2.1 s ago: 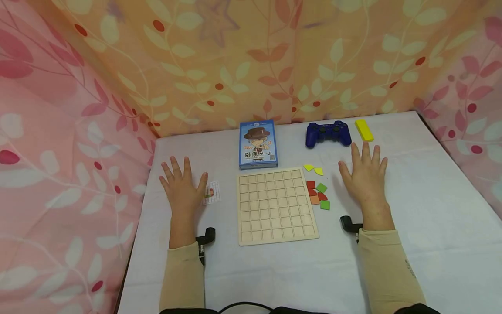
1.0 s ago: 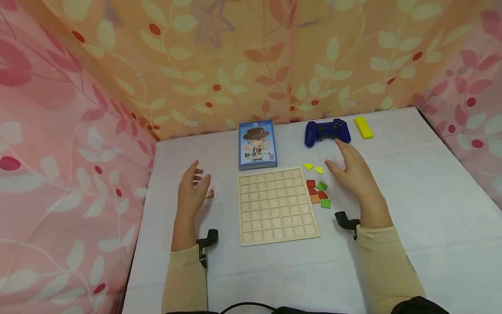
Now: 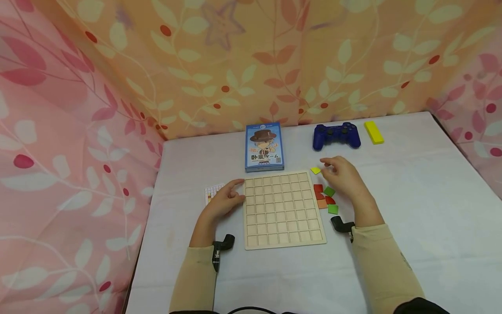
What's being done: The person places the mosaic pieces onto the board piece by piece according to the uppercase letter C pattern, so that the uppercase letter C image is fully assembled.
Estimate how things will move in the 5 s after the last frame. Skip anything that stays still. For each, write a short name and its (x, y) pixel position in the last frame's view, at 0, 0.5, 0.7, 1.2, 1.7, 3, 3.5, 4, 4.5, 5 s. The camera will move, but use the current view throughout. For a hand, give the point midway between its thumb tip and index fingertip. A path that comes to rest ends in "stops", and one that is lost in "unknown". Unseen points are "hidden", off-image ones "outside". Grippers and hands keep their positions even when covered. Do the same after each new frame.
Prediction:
yellow quarter-circle tile: (327, 174) (327, 174) (326, 174) (327, 174) (326, 174) (329, 169) (330, 167) (331, 169) (322, 165) (304, 172)
right hand: (322, 165) (325, 175) (326, 175) (326, 175) (329, 172) (330, 166) (326, 166) (325, 166) (320, 164) (301, 172)

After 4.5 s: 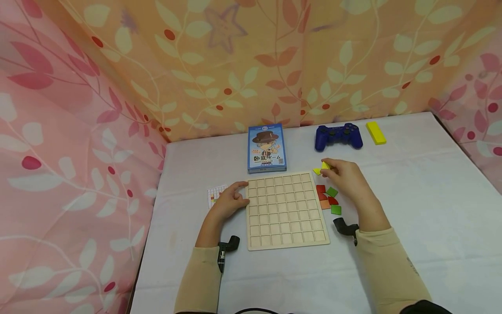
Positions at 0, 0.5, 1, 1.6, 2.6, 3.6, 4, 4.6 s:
yellow quarter-circle tile: (325, 166) (306, 172) (294, 181) (290, 188) stops
right hand: (322, 165) (303, 172) (291, 181) (286, 189) (287, 189) (299, 179) (317, 175) (328, 183)

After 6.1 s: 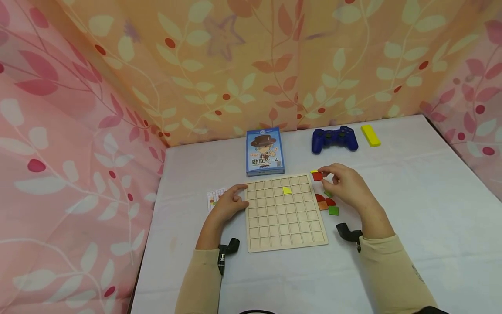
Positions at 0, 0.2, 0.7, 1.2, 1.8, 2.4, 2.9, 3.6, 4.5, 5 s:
red square tile: (318, 176) (315, 172) (305, 172) (288, 178) (275, 185) (276, 190) stops
right hand: (321, 177) (318, 174) (308, 173) (290, 180) (278, 185) (278, 189) (280, 190) (278, 189) (290, 173) (308, 166)

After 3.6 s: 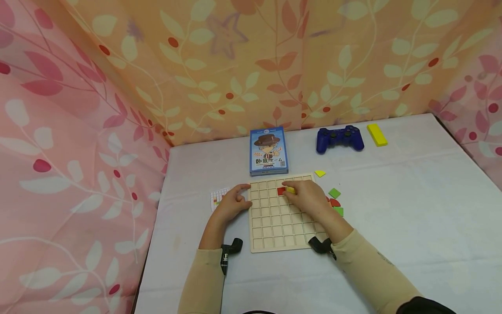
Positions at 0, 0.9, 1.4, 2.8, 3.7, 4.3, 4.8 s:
right hand: (282, 189) (294, 174) (312, 166) (322, 173) (325, 171) (327, 174) (329, 174)

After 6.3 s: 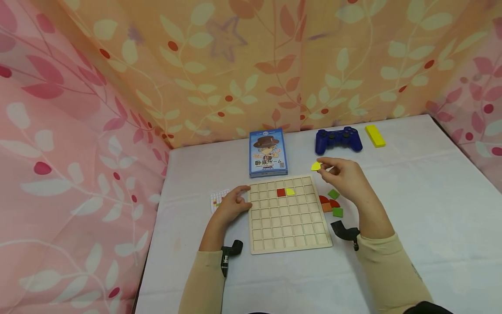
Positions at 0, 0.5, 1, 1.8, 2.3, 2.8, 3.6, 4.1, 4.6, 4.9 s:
yellow quarter-circle tile: (316, 167) (303, 167) (282, 175) (269, 189) (271, 194) stops
right hand: (319, 166) (305, 167) (283, 175) (271, 188) (271, 193) (273, 193) (272, 188) (276, 184) (292, 179) (307, 175)

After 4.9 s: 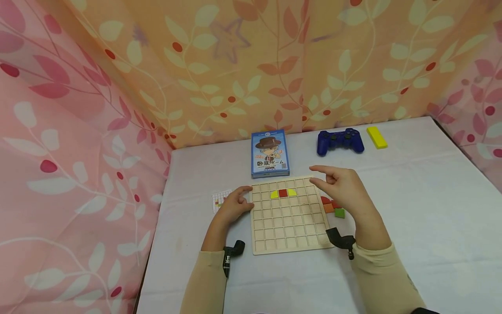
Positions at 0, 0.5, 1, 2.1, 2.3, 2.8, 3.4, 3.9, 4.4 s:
green square tile: (336, 195) (336, 195) (336, 195) (337, 190) (339, 185) (335, 174) (318, 173) (295, 179) (279, 189)
right hand: (309, 176) (331, 177) (338, 190) (340, 194) (342, 188) (339, 177) (323, 176) (299, 182) (283, 192)

